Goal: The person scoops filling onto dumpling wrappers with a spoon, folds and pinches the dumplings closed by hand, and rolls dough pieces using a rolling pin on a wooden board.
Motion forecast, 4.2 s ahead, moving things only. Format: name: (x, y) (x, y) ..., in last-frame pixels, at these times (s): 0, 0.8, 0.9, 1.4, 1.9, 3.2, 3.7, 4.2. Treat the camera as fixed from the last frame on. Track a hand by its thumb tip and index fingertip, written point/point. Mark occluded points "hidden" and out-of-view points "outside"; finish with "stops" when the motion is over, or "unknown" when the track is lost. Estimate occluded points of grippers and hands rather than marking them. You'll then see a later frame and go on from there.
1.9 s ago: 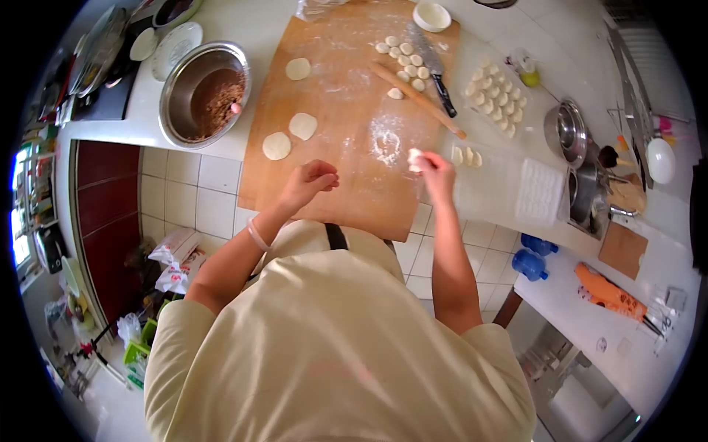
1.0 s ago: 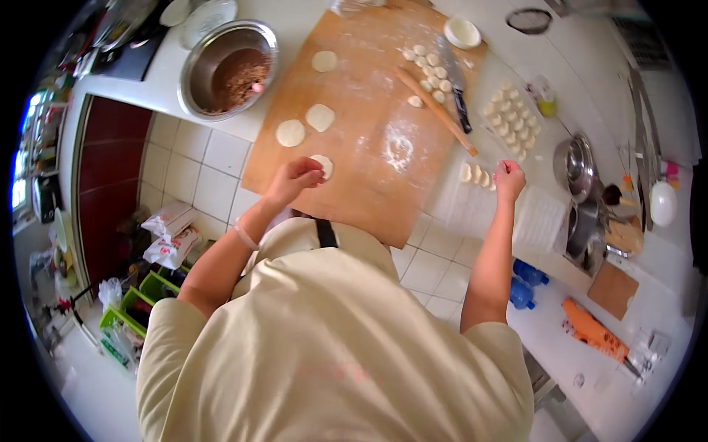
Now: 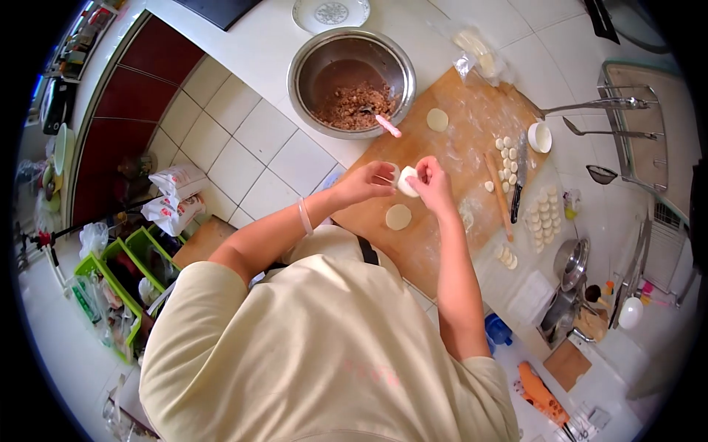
spoon with pink beaded handle: (379, 119) (365, 95) (364, 100) (364, 116) (359, 118) (387, 105) (392, 102) (396, 107)
dumpling wrapper: (408, 181) (304, 101) (304, 98) (297, 97) (290, 92) (350, 88) stops
left hand: (392, 186)/(394, 171) (304, 93)/(315, 89) (301, 91)/(313, 85) (292, 89)/(305, 81) (281, 83)/(293, 76) (319, 62)/(358, 66) stops
right hand: (410, 178)/(419, 173) (369, 94)/(373, 95) (367, 96)/(371, 97) (375, 107)/(372, 111) (375, 115)/(372, 124) (411, 125)/(405, 105) (418, 118)/(412, 103) (420, 123)/(414, 111)

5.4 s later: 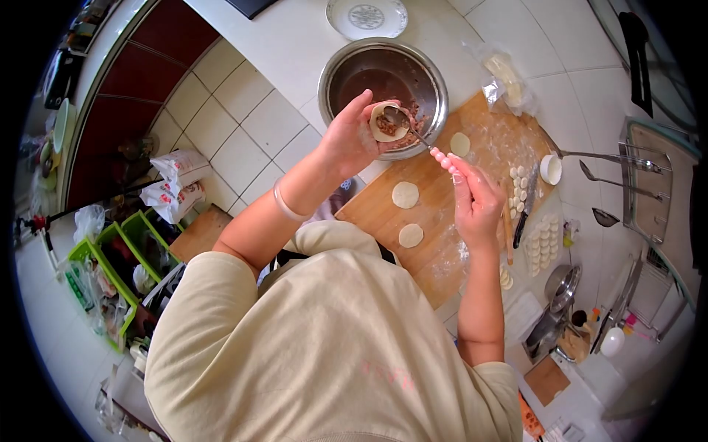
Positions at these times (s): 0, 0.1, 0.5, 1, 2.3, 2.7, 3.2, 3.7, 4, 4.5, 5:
spoon with pink beaded handle: (430, 148) (422, 152) (412, 138) hidden (408, 144) stops
dumpling wrapper: (389, 122) (383, 121) (364, 123) (398, 136) (407, 168) (411, 167) (415, 167) (413, 168) (421, 168) (413, 161) (421, 162)
left hand: (366, 89)/(404, 102) (360, 88)/(397, 101) (346, 97)/(373, 103) (374, 107)/(415, 120) (413, 181)/(423, 131) (408, 182)/(423, 128) (410, 179)/(429, 125) (410, 178)/(428, 118) (415, 179)/(424, 124) (420, 175)/(422, 129) (407, 170)/(419, 145)
right hand: (456, 168)/(450, 158) (448, 170)/(442, 159) (423, 145)/(422, 139) (408, 156)/(407, 151) (422, 168)/(429, 159) (418, 173)/(425, 165) (415, 172)/(423, 166) (414, 171)/(417, 163) (405, 169)/(417, 143) (428, 167)/(436, 157) (432, 178)/(459, 165)

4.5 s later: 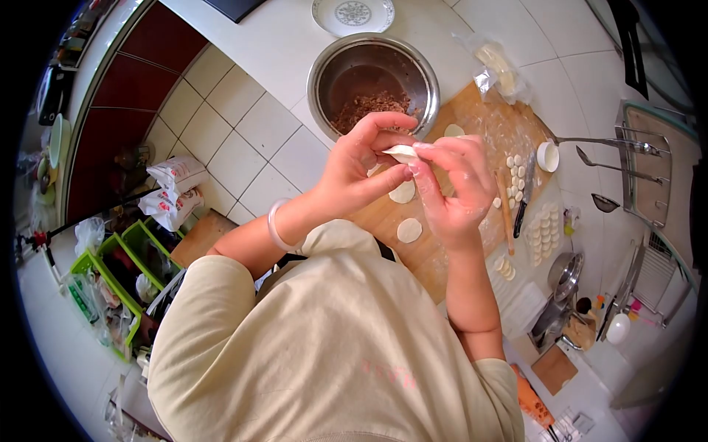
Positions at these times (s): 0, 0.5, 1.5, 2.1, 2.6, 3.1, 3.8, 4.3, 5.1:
dumpling wrapper: (403, 154) (410, 155) (417, 169) (414, 161) (434, 184) (423, 178) (418, 179) (424, 181) (465, 223)
left hand: (411, 168)/(411, 121) (397, 163)/(407, 137) (409, 177)/(421, 155) (403, 168)/(403, 110) (419, 187)/(434, 174) (420, 184)/(433, 173) (422, 160)/(443, 151) (428, 161)/(453, 170) (477, 213)/(491, 209)
right hand: (418, 159)/(426, 149) (423, 170)/(449, 155) (424, 177)/(439, 167) (430, 175)/(445, 160) (429, 189)/(418, 137) (430, 171)/(417, 148) (434, 153)/(408, 150) (438, 159)/(412, 155) (489, 205)/(462, 196)

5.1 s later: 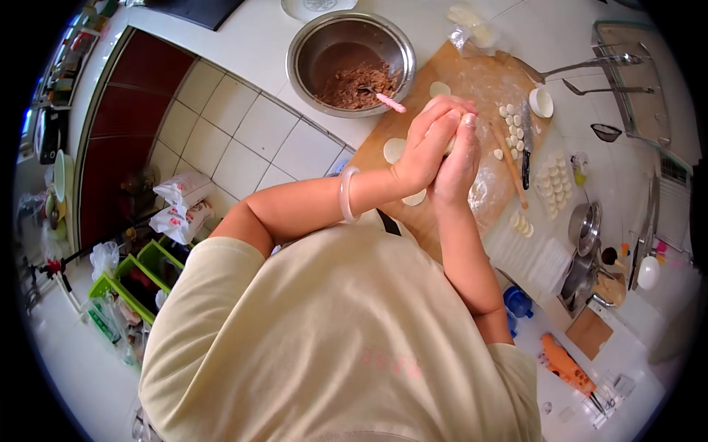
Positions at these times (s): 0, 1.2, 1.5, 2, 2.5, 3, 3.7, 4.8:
dumpling wrapper: (451, 144) (550, 232) (551, 243) (485, 226) (476, 202) (486, 232) (535, 234) (533, 231)
left hand: (459, 127)/(475, 124) (535, 232)/(539, 224) (538, 242)/(543, 235) (473, 216)/(470, 217) (443, 196)/(439, 206) (502, 203)/(498, 216) (465, 225)/(461, 224) (372, 187)/(371, 181)
right hand: (472, 121)/(443, 119) (550, 237)/(562, 238) (551, 249)/(560, 246) (488, 224)/(487, 220) (475, 205)/(476, 200) (491, 230)/(492, 223) (536, 230)/(537, 230) (396, 150)/(400, 140)

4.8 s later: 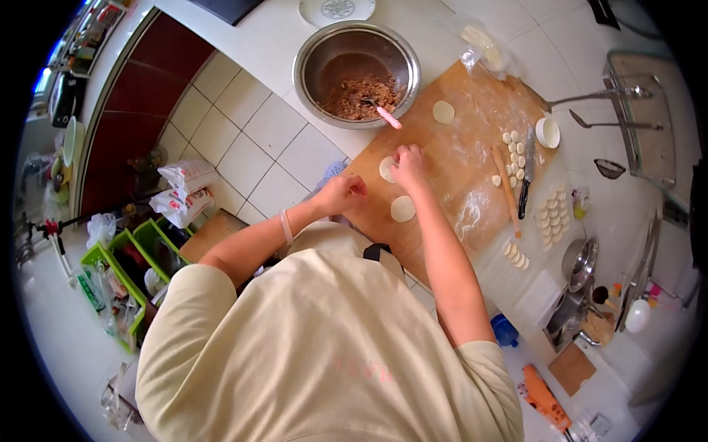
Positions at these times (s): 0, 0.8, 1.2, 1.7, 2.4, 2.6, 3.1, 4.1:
spoon with pink beaded handle: (381, 110) (376, 108) (395, 85) (383, 107) (390, 94) (383, 83) (379, 77) (379, 85)
dumpling wrapper: (392, 169) (331, 129) (309, 101) (313, 93) (326, 79) (351, 71) (357, 64) (356, 70)
left hand: (361, 199)/(361, 193) (333, 118)/(353, 118) (306, 85)/(326, 86) (308, 79)/(328, 80) (309, 60)/(332, 63) (326, 50)/(357, 54) (328, 43)/(364, 45) (337, 41)/(373, 53)
right hand: (392, 165)/(397, 155) (378, 116)/(384, 112) (394, 78)/(400, 84) (391, 98)/(390, 98) (412, 97)/(399, 101) (399, 95)/(393, 89) (393, 102)/(393, 82) (408, 110)/(403, 94)

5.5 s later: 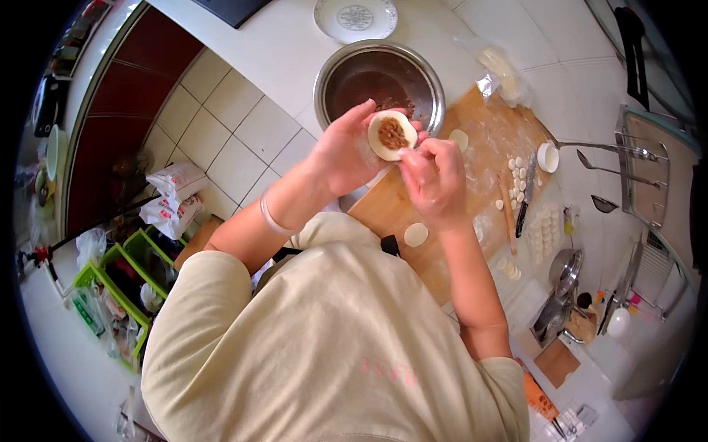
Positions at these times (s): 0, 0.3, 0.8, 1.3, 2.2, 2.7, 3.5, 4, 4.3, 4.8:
dumpling wrapper: (392, 135) (412, 150) (411, 169) (411, 176) (412, 172) (411, 169) (419, 154) (420, 163) (422, 159) (427, 161)
left hand: (369, 99)/(410, 112) (401, 124)/(431, 134) (422, 177)/(429, 160) (421, 190)/(432, 139) (419, 184)/(430, 129) (416, 181)/(429, 123) (420, 165)/(431, 139) (422, 175)/(427, 127) (417, 167)/(423, 137) (418, 170)/(423, 147)
right hand: (410, 159)/(408, 145) (425, 169)/(426, 164) (424, 171)/(430, 165) (424, 179)/(433, 171) (421, 173)/(425, 167) (416, 170)/(424, 163) (437, 162)/(446, 158) (427, 168)/(439, 157) (440, 168)/(452, 161) (451, 171)/(464, 170)

